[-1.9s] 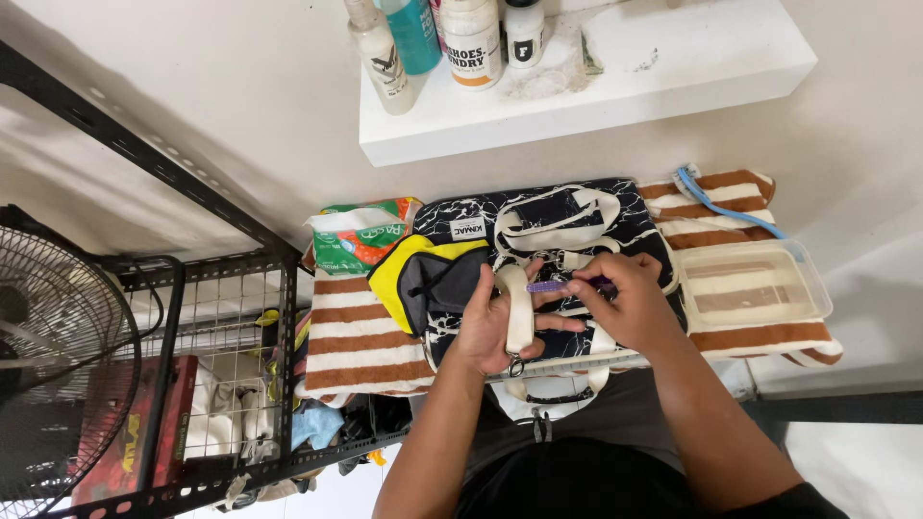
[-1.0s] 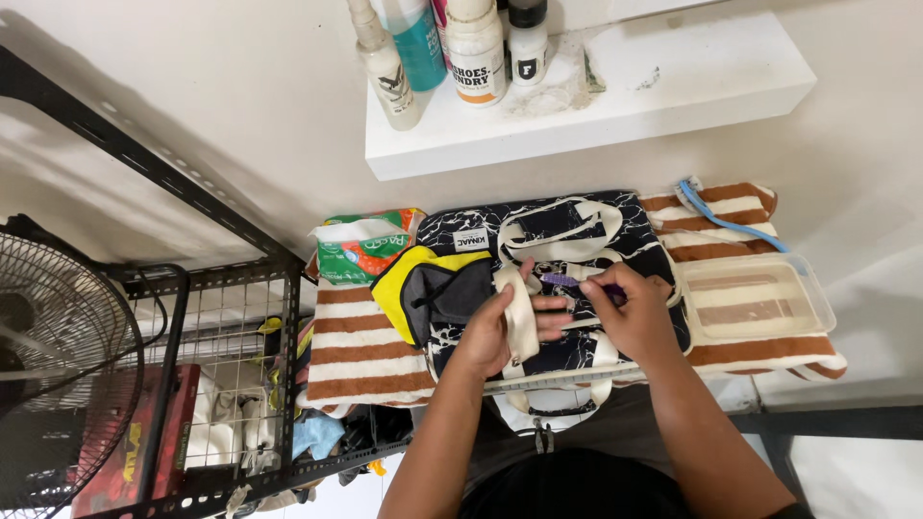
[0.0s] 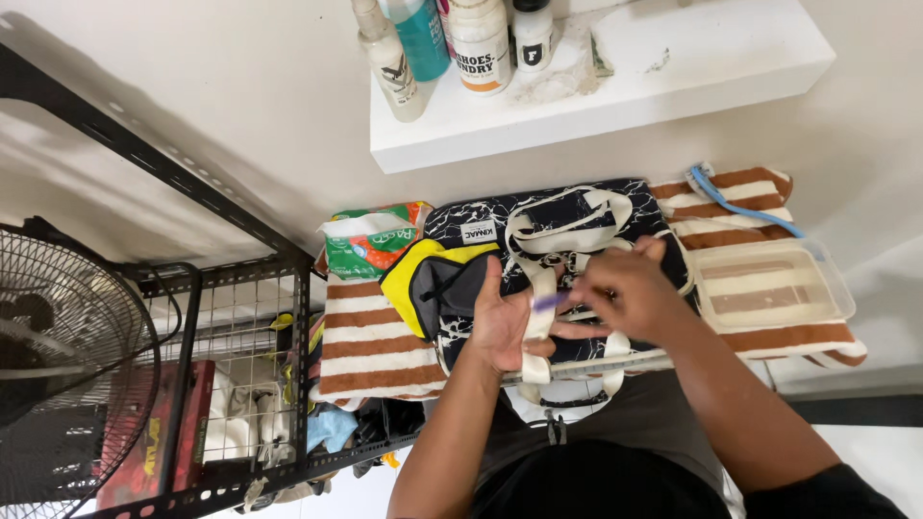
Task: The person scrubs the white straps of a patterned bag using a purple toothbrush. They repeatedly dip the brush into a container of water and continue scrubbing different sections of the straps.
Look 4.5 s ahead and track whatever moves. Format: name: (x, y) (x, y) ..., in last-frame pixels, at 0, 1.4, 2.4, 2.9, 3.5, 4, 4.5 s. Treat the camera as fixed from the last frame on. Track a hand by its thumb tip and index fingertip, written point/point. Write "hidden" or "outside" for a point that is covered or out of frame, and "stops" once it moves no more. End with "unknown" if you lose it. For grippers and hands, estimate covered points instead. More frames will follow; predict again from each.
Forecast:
purple toothbrush: (580, 296) (562, 318) (576, 273) (565, 293) (738, 238) (767, 299) (607, 286)
white bag strap: (542, 296) (543, 292) (541, 298) (537, 291) (523, 294) (517, 294) (542, 294)
left hand: (487, 260)/(574, 274) (485, 275)/(560, 300) (486, 282)/(576, 283) (479, 277)/(560, 304) (479, 282)/(552, 266) (523, 309)/(532, 279) (481, 272)/(579, 272)
right hand: (577, 305)/(598, 311) (559, 330)/(573, 332) (572, 282)/(589, 284) (563, 308)/(566, 314) (740, 252)/(741, 245) (768, 303)/(758, 303) (596, 296)/(608, 290)

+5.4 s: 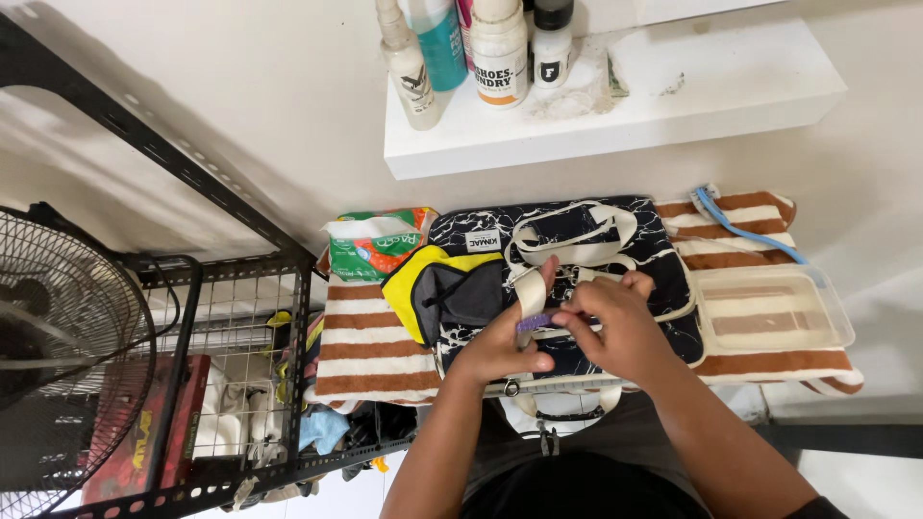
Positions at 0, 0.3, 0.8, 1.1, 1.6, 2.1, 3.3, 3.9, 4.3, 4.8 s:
purple toothbrush: (565, 313) (579, 288) (573, 307) (574, 308) (585, 293) (557, 327) (561, 317) (582, 330) (568, 341) (632, 299)
white bag strap: (531, 291) (541, 289) (538, 293) (539, 295) (534, 293) (527, 309) (542, 313) (512, 302) (511, 308) (559, 302)
left hand: (558, 370)/(549, 273) (563, 326)/(577, 289) (540, 340)/(566, 283) (542, 337)/(567, 310) (556, 331)/(569, 280) (462, 305)/(546, 268) (472, 292)/(567, 276) (451, 263)/(516, 250) (457, 260)/(506, 255) (545, 335)/(528, 316)
right hand: (556, 325)/(572, 324) (576, 299)/(591, 297) (570, 321)/(586, 325) (575, 321)/(587, 320) (578, 305)/(591, 303) (549, 343)/(567, 346) (556, 334)/(576, 334) (554, 345)/(560, 332) (548, 362)/(548, 353) (610, 314)/(611, 303)

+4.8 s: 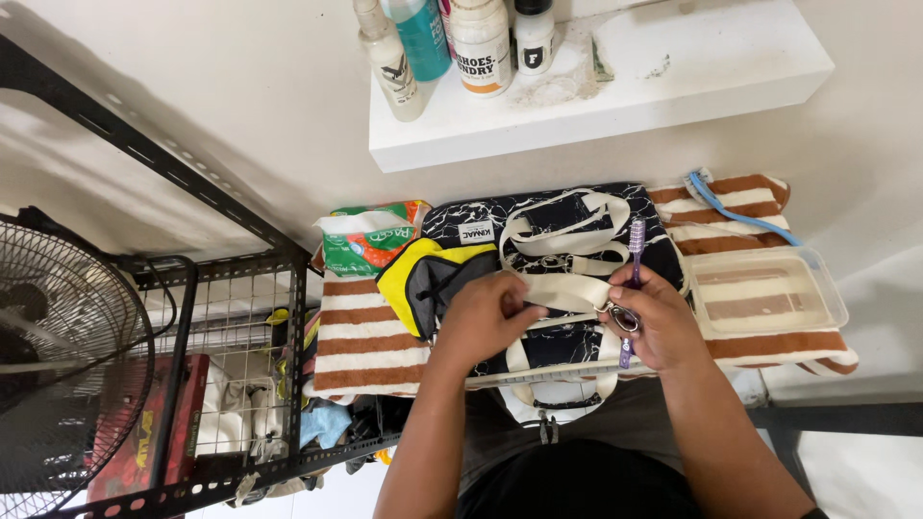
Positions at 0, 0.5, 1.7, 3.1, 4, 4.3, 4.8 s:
purple toothbrush: (633, 285) (705, 269) (582, 273) (573, 280) (577, 275) (572, 293) (585, 281)
white bag strap: (560, 290) (558, 280) (547, 265) (541, 279) (547, 299) stops
left hand: (545, 323)/(528, 305) (560, 303)/(574, 280) (565, 279)/(583, 292) (552, 291)/(557, 252) (530, 267)/(568, 258) (535, 270)/(567, 259) (534, 269)/(574, 271)
right hand: (611, 301)/(612, 290) (702, 295)/(694, 275) (571, 281)/(589, 284) (564, 292)/(578, 290) (570, 288)/(584, 291) (571, 294)/(583, 295) (575, 292)/(593, 291)

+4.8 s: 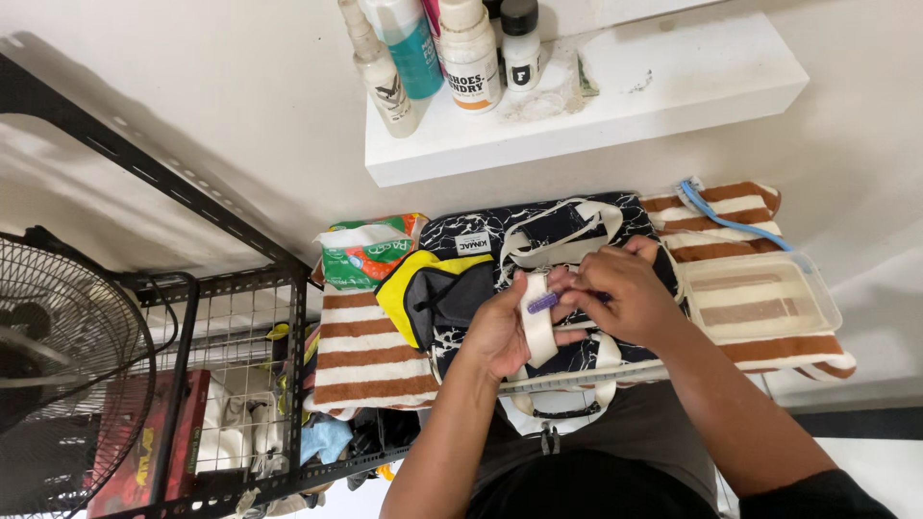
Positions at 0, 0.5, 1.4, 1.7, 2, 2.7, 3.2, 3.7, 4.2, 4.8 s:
purple toothbrush: (574, 291) (574, 278) (569, 297) (590, 265) (571, 274) (561, 296) (595, 258) (573, 268) (560, 291) (565, 292)
white bag strap: (537, 311) (537, 309) (537, 298) (537, 306) (530, 290) (527, 285) (527, 290) (535, 303) stops
left hand: (525, 282)/(564, 282) (531, 275)/(572, 277) (513, 262)/(558, 256) (528, 287)/(546, 268) (535, 288)/(555, 296) (534, 279)/(550, 288) (493, 264)/(540, 249) (524, 280)/(549, 255) (516, 271)/(556, 265) (513, 264)/(564, 276)
right hand: (565, 303)/(583, 302) (571, 292)/(580, 293) (558, 313)/(566, 308) (577, 274)/(590, 274) (562, 288)/(574, 288) (547, 306)/(562, 302) (583, 266)/(598, 265) (565, 280)/(580, 277) (547, 311)/(572, 308) (555, 311)/(576, 308)

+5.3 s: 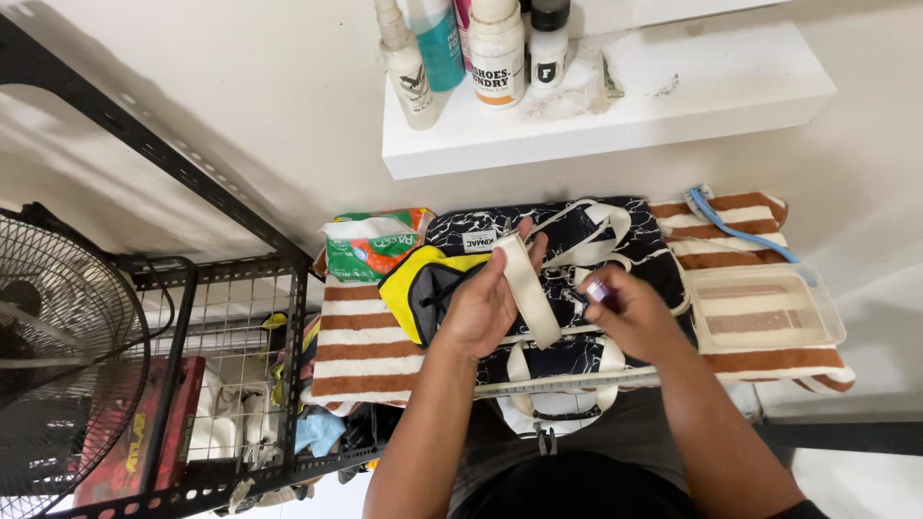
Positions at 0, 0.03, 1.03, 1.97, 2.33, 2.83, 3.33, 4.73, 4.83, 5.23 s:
purple toothbrush: (606, 298) (601, 303) (747, 287) (742, 278) (583, 291) (560, 320) (568, 305) (579, 295) (562, 327) (563, 325)
white bag strap: (526, 288) (527, 289) (525, 295) (524, 287) (541, 298) (537, 295) (540, 296) (538, 308) (543, 303) (546, 301)
left hand: (503, 255)/(533, 234) (502, 253)/(532, 229) (506, 283)/(550, 270) (514, 272)/(554, 267) (512, 268)/(572, 268) (490, 274)/(558, 271) (493, 281)/(559, 281) (487, 286)/(552, 285) (489, 294)/(552, 294) (491, 297)/(554, 300)
right hand: (588, 313)/(585, 304) (573, 326)/(570, 309) (760, 303)/(748, 298) (752, 295)/(749, 283) (580, 299)/(589, 298) (556, 337)/(569, 343) (568, 313)/(574, 324) (571, 308)/(583, 315) (555, 339)/(563, 345) (555, 336)/(566, 343)

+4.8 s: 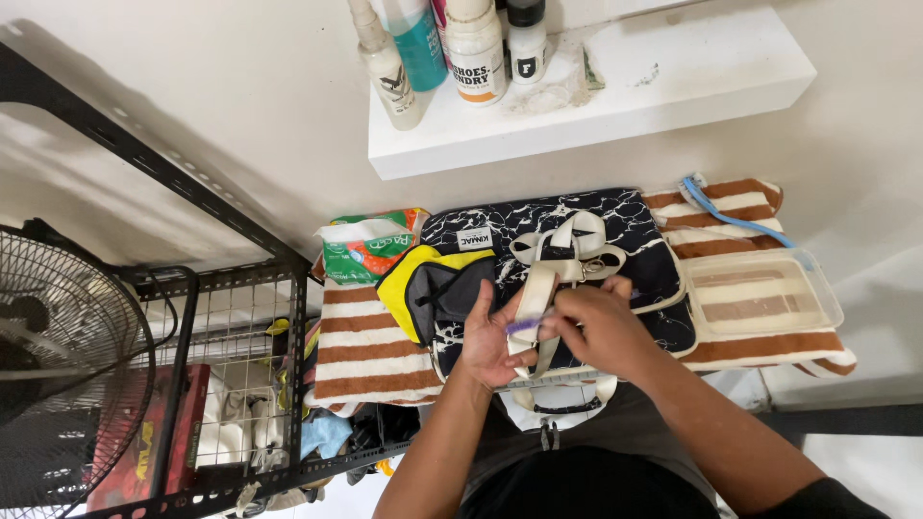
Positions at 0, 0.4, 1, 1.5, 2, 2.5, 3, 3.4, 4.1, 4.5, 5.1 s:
purple toothbrush: (557, 320) (557, 318) (581, 284) (578, 298) (569, 307) (571, 318) (563, 319) (563, 315) (570, 304) (602, 278) (781, 313)
left hand: (483, 290)/(545, 288) (486, 293)/(549, 293) (493, 286)/(560, 289) (489, 287)/(554, 291) (477, 284)/(546, 287) (478, 291)/(546, 290) (483, 296)/(547, 292) (479, 295)/(548, 292) (482, 299)/(549, 298) (477, 291)/(549, 291) (516, 329)/(530, 304)
right hand: (550, 332)/(558, 338) (550, 329)/(561, 336) (576, 297)/(591, 302) (569, 311)/(584, 318) (565, 320)/(573, 328) (568, 334)/(581, 336) (553, 329)/(573, 338) (566, 315)/(576, 322) (565, 318)/(570, 325) (597, 292)/(605, 295) (786, 322)/(758, 320)

